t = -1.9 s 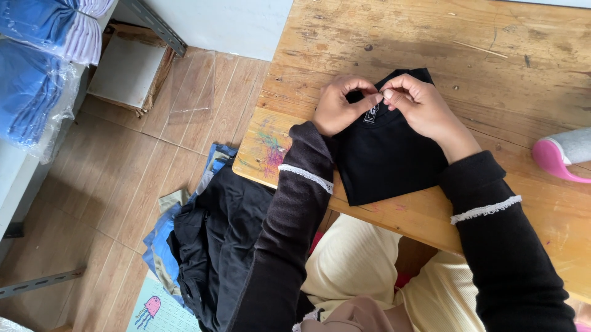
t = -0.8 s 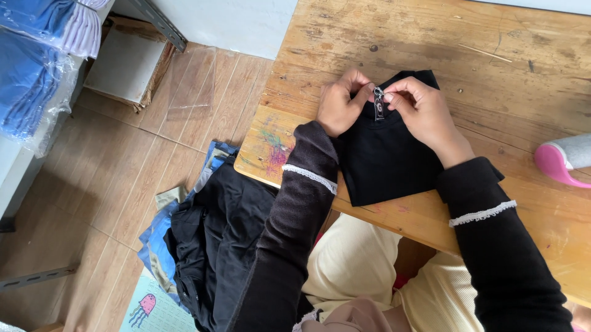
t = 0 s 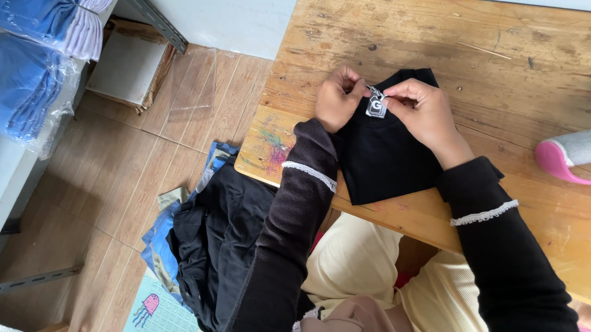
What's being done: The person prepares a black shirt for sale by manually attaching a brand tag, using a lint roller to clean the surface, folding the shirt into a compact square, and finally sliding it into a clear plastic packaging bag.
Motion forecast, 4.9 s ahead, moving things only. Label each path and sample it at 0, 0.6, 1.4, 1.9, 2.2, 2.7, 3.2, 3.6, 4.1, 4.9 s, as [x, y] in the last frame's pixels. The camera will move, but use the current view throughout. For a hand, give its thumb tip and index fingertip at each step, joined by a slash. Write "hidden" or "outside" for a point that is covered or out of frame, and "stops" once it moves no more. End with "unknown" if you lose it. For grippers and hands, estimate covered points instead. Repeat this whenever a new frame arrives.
black T-shirt: [390, 151] [390, 151] [387, 139] [400, 140] [385, 138] stops
black G brand tag with string: [377, 107] [390, 107] [377, 112] stops
clear plastic tub of tags: hidden hidden hidden outside outside outside [384, 18] [356, 5] stops
left hand: [365, 82]/[363, 86] [355, 81]/[351, 82] [383, 205]/[359, 136] [394, 199]/[370, 134] [471, 222]/[473, 161] [470, 226]/[467, 174] [450, 220]/[440, 186] [450, 219]/[443, 187] [466, 222]/[468, 175] [467, 221]/[467, 174]
right hand: [384, 101]/[382, 92] [399, 99]/[396, 91] [394, 173]/[405, 125] outside outside outside [361, 55]/[363, 58] [330, 52]/[334, 11] outside outside

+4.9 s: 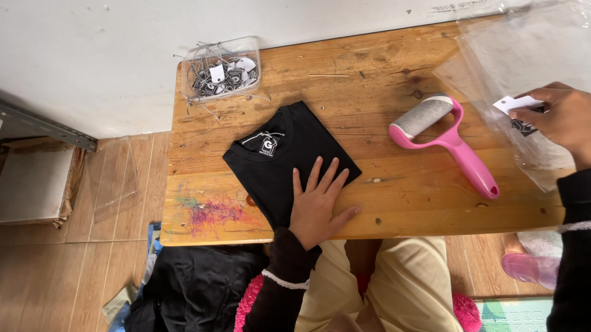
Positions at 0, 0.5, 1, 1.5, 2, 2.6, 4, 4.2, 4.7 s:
bunch of loose black-and-white tags: [519, 113] [369, 52] hidden hidden hidden hidden hidden hidden hidden
small loose tag string: hidden hidden hidden outside [457, 60] [219, 40] hidden hidden hidden
clear plastic packaging bag: hidden hidden hidden [527, 99] [527, 99] hidden [436, 91] [347, 130] [316, 196]
left hand: [360, 208]/[347, 170] [355, 210]/[344, 172] [354, 209]/[344, 173] [362, 208]/[350, 173] [363, 203]/[350, 167] [351, 210]/[341, 172] [266, 149]/[245, 124] [232, 120]/[212, 103] [229, 165]/[234, 151]
right hand: [513, 110]/[518, 98] [357, 53]/[358, 43] [313, 32]/[312, 10] [590, 79]/outside [571, 41]/[575, 36] [226, 45]/[220, 36] [461, 108]/[441, 110] [399, 162]/[395, 178] [405, 169]/[346, 166]

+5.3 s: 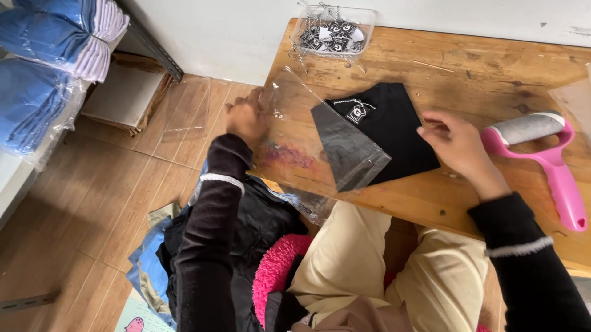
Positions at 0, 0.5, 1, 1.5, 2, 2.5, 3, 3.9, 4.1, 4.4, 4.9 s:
black T-shirt: [375, 136] [372, 135] [378, 63] [373, 141] [445, 218] [435, 273] [434, 281] [428, 283] [427, 284] [430, 283] [447, 292]
black G brand tag with string: [356, 113] [356, 113] hidden hidden hidden hidden [375, 285] [369, 292] [368, 292] [369, 294] [388, 295]
clear plastic packaging bag: [314, 143] [310, 139] [314, 145] [314, 145] [314, 145] [314, 145] [314, 145] [320, 147] [320, 151] [350, 169] [353, 145]
left hand: [261, 110]/[259, 87] [328, 161]/[323, 133] [304, 118]/[329, 110] [350, 140]/[349, 112] [400, 238]/[413, 198] [414, 313]/[419, 246] [355, 198]/[347, 177] [337, 213]/[348, 183] [320, 200]/[335, 192] [290, 126]/[297, 127] [414, 129]/[387, 112]
right hand: [421, 131]/[423, 115] [376, 102]/[397, 84] [413, 78]/[387, 58] [437, 171]/[436, 149] [461, 250]/[455, 230] [440, 291]/[446, 259] [430, 284]/[431, 266] [425, 288]/[421, 271] [424, 289]/[420, 273] [426, 289]/[423, 273] [448, 296]/[445, 283]

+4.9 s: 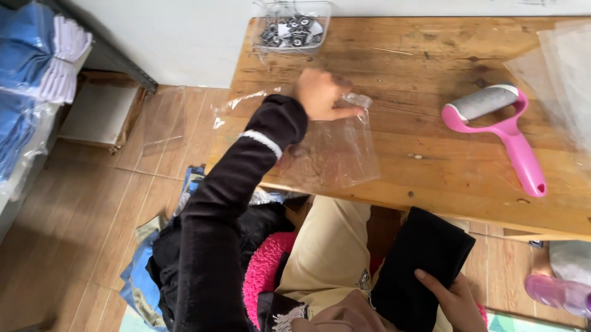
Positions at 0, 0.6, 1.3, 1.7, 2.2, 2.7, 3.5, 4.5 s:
black T-shirt: [420, 269] [418, 268] [383, 175] [395, 177] [392, 197] [384, 218] [406, 180] [360, 167]
black G brand tag with string: [365, 279] [355, 256] [343, 226] [355, 222] [358, 244] hidden hidden [356, 226]
clear plastic packaging bag: [305, 136] [329, 139] [307, 128] [300, 132] [311, 134] [333, 124] [439, 108] [331, 134]
left hand: [364, 113]/[339, 100] [372, 161]/[363, 135] [348, 167]/[344, 167] [342, 164]/[338, 166] [344, 161]/[341, 158] [357, 172]/[356, 171] [369, 160]/[363, 134] [346, 201]/[338, 171]
right hand: [419, 273]/[417, 261] [421, 276]/[419, 269] [390, 163]/[387, 150] [397, 165]/[391, 159] [395, 185]/[387, 171] [379, 207]/[381, 200] [426, 171]/[427, 158] [376, 163]/[361, 137]

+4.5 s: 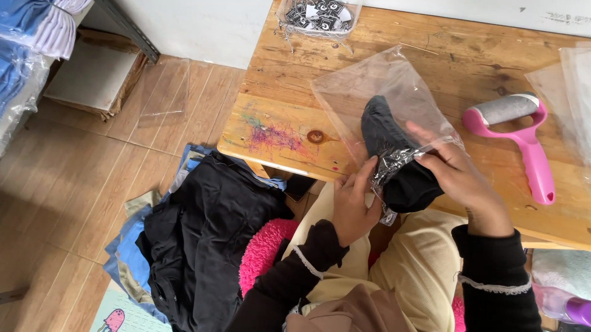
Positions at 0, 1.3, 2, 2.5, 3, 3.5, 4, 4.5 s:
black T-shirt: [399, 159] [386, 167] [385, 163] [385, 136] [379, 134] [386, 126] [371, 106] [383, 125]
black G brand tag with string: [389, 217] hidden hidden hidden [398, 206] hidden hidden hidden
clear plastic packaging bag: [386, 120] [375, 120] [369, 119] [371, 121] [374, 118] [381, 121] [375, 121] [386, 135]
left hand: [377, 192]/[375, 161] [368, 206]/[365, 179] [365, 204]/[361, 181] [363, 200]/[356, 177] [364, 205]/[363, 183] [364, 200]/[365, 180] [363, 204]/[369, 184] [320, 109]/[312, 91]
right hand: [418, 156]/[404, 129] [425, 186]/[407, 157] [385, 217]/[377, 172] [376, 176]/[351, 144] [371, 171]/[355, 150] [379, 168]/[358, 138] [338, 146]/[337, 111] [352, 168]/[356, 130]

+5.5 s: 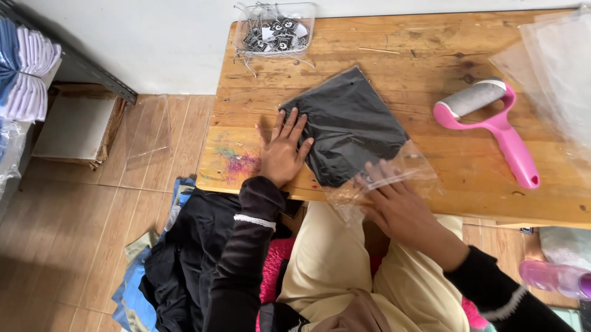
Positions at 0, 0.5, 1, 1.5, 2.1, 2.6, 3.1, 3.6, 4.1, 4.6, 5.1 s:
black G brand tag with string: hidden [375, 184] [377, 179] [368, 168] hidden hidden hidden hidden hidden hidden hidden
left hand: [311, 139]/[305, 116] [364, 189]/[360, 158] [352, 173]/[354, 159] [349, 156]/[352, 144] [355, 164]/[355, 144] [366, 147]/[371, 131] [361, 161]/[373, 139] [390, 161]/[397, 133] [401, 158]/[407, 130] stops
right hand: [361, 209]/[355, 181] [377, 189]/[384, 179] [378, 186]/[381, 167] [371, 179]/[371, 156] [376, 176]/[371, 176] [379, 166]/[373, 165] [384, 174]/[385, 173] [446, 197]/[447, 183] [421, 212]/[416, 201] [431, 204]/[419, 196] [415, 228]/[417, 204]

